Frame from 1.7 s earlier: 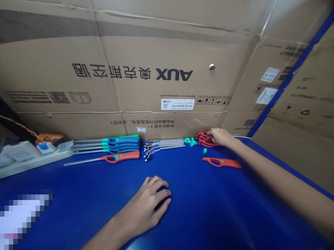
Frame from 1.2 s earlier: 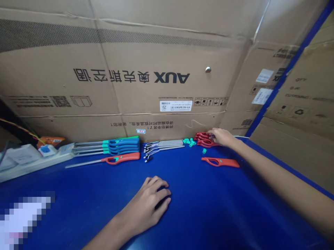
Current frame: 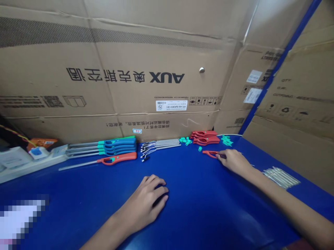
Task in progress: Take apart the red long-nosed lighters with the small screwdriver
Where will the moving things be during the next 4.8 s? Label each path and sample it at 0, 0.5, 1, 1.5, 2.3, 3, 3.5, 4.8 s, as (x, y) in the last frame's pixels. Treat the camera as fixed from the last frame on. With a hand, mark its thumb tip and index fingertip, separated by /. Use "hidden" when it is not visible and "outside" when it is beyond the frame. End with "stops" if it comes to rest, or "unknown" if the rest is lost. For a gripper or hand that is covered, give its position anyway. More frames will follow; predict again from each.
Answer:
red empty lighter casing: (218, 155) (210, 148) (209, 148) (210, 148) (212, 147) stops
red long-nosed lighter (main body): (117, 159) (117, 159) (117, 159) (117, 159) (117, 159) (117, 160) (121, 166) (164, 190)
small purple-handled screwdriver: hidden hidden hidden hidden hidden hidden (216, 134) (188, 158)
green lighter trigger: (113, 160) (113, 160) (113, 160) (113, 160) (113, 160) hidden hidden (156, 191)
metal lighter nozzle with wires: (78, 165) (78, 165) (78, 165) (78, 165) (78, 165) (77, 167) (76, 175) (106, 215)
small green plastic piece: (200, 149) (200, 149) (200, 149) (200, 149) (183, 143) hidden hidden hidden
left hand: (166, 196)/(170, 194) (165, 196)/(171, 194) (166, 196)/(171, 195) (166, 196)/(170, 196) (166, 198)/(169, 198) (132, 166)/(130, 165) (122, 168)/(121, 167) (165, 197)/(167, 189)
right hand: (218, 155)/(216, 157) (206, 151)/(205, 152) (215, 151)/(206, 146) (213, 149)/(206, 146) (191, 148)/(188, 147) (191, 149)/(190, 149) (206, 135)/(204, 136) (184, 157)/(184, 153)

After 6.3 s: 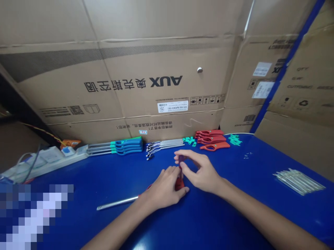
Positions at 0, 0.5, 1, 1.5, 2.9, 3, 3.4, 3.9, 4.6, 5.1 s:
red long-nosed lighter (main body): (164, 187) (165, 186) (164, 186) (164, 186) (164, 186) (164, 187) (162, 192) (163, 195) (165, 192) (165, 192)
small purple-handled screwdriver: (181, 165) (182, 165) (182, 166) (182, 166) (189, 156) (193, 151) (191, 155) (190, 159) (193, 162) (239, 147)
metal lighter nozzle with wires: (118, 203) (119, 201) (119, 200) (120, 200) (119, 200) (119, 201) (118, 198) (120, 200) (129, 198) (129, 198)
left hand: (187, 188)/(183, 177) (185, 187)/(184, 176) (185, 188)/(183, 178) (185, 187)/(182, 183) (186, 186)/(181, 183) (185, 183)/(181, 184) (179, 183)/(179, 188) (184, 183)/(180, 185) (181, 158)/(175, 170) (162, 170)/(156, 175)
right hand: (184, 162)/(175, 156) (183, 167)/(176, 149) (184, 167)/(174, 156) (180, 168)/(172, 158) (186, 159)/(179, 145) (188, 154)/(184, 141) (187, 157)/(182, 147) (186, 161)/(179, 153) (180, 168)/(181, 169) (233, 151)/(230, 153)

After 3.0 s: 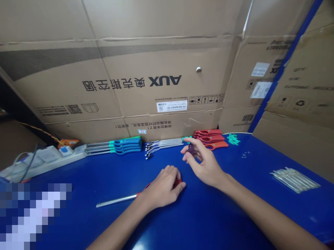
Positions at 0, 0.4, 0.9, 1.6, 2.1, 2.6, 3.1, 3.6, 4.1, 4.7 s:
red long-nosed lighter (main body): (162, 187) (161, 192) (161, 195) (163, 192) (163, 192) (163, 191) (173, 191) (196, 218) (178, 189) (179, 190)
small purple-handled screwdriver: (191, 151) (190, 155) (189, 159) (192, 162) (237, 146) (258, 150) (190, 184) (219, 212) (184, 183) (191, 167)
green lighter trigger: hidden hidden hidden (156, 191) (156, 191) (156, 190) (171, 204) (194, 224) (175, 193) (171, 188)
metal lighter nozzle with wires: (117, 201) (116, 198) (118, 200) (128, 198) (128, 198) (129, 188) (131, 179) (136, 210) (135, 185) (137, 185)
left hand: (184, 183)/(180, 184) (178, 183)/(178, 188) (183, 183)/(178, 185) (180, 158)/(174, 170) (161, 170)/(155, 175) (147, 198)/(151, 179) (165, 192)/(168, 188) (170, 213)/(166, 220) (161, 187)/(162, 186) (157, 188)/(157, 190)
right hand: (187, 154)/(183, 141) (186, 157)/(180, 147) (185, 161)/(177, 153) (179, 168)/(180, 168) (231, 151)/(228, 153) (251, 152)/(248, 153) (179, 205)/(181, 193) (204, 234)/(209, 240) (173, 204)/(175, 195) (178, 169)/(179, 171)

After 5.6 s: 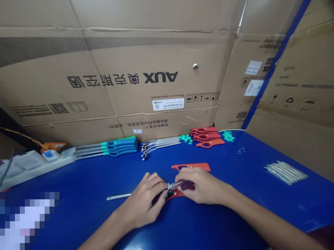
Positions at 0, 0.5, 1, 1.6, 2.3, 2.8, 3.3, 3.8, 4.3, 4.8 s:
red long-nosed lighter (main body): (176, 192) (170, 188) (177, 186) (174, 188) (173, 192) (173, 191) (175, 188) stops
small purple-handled screwdriver: (189, 185) (224, 163) (312, 183) (261, 173) (179, 186) (178, 180) (239, 142) (189, 177) (181, 183) (181, 184)
clear lighter fuel tank: (177, 185) (208, 160) (283, 175) hidden hidden hidden hidden hidden hidden hidden
green lighter trigger: (169, 194) (162, 189) (170, 187) (166, 188) (166, 189) (166, 178) (227, 139) hidden hidden hidden
metal lighter nozzle with wires: (127, 195) (123, 193) (134, 192) (138, 190) (126, 195) (130, 192) (137, 189) (137, 189) (139, 190) (140, 186)
left hand: (166, 191)/(171, 194) (160, 189)/(160, 199) (163, 193)/(166, 191) (154, 195)/(160, 183) (160, 185)/(161, 191) (161, 185)/(162, 178) (151, 189)/(153, 191) (154, 187)/(154, 190) (153, 186)/(153, 190) (153, 184)/(152, 187)
right hand: (183, 190)/(178, 188) (211, 162)/(207, 161) (285, 174)/(288, 176) (243, 169)/(242, 169) (174, 192)/(174, 193) (169, 182)/(173, 178) (227, 142)/(229, 140) (183, 189)/(184, 181) (174, 197)/(175, 185) (175, 196)/(172, 180)

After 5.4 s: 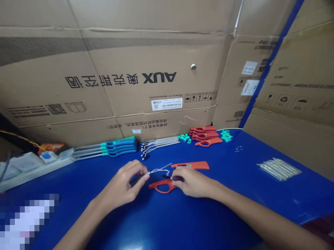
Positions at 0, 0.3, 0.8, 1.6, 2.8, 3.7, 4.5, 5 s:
small purple-handled screwdriver: (179, 178) (181, 173) (174, 171) hidden (197, 156) (185, 171) (183, 173) (191, 181)
red lighter cover half: (192, 166) (192, 166) (192, 166) (192, 166) (189, 166) (173, 182) stops
metal lighter nozzle with wires: (137, 176) (134, 163) (157, 164) (162, 148) (165, 146) stops
left hand: (148, 175)/(146, 178) (141, 165)/(141, 165) (151, 163)/(149, 162) (146, 166)/(144, 161) (151, 188)/(151, 189) (150, 187)/(151, 188) (149, 189)/(148, 191) (144, 192)/(147, 190)
right hand: (173, 184)/(174, 185) (171, 178)/(171, 176) (167, 169)/(163, 167) (174, 147)/(173, 149) (197, 170)/(195, 162) (185, 187)/(180, 177) (183, 188)/(180, 180) (181, 184)/(179, 182)

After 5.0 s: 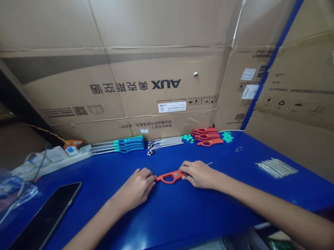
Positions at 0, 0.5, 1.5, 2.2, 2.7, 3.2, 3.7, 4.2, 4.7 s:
red long-nosed lighter (main body): (176, 177) (188, 179) (177, 163) (175, 159) (163, 157) (174, 164) (185, 154) (211, 143) (210, 143)
small purple-handled screwdriver: (192, 171) (205, 181) (198, 161) (193, 160) (192, 162) (187, 171) (187, 171) (189, 175) (186, 174)
red lighter cover half: (176, 176) (188, 177) (177, 163) (175, 159) (163, 156) (173, 163) (185, 154) (211, 142) (210, 142)
right hand: (184, 177)/(182, 176) (195, 181)/(191, 177) (187, 163)/(186, 165) (185, 162)/(184, 161) (181, 170)/(185, 166) (180, 167)/(179, 163) (188, 159)/(183, 157) (213, 144)/(209, 144) (210, 144)/(207, 141)

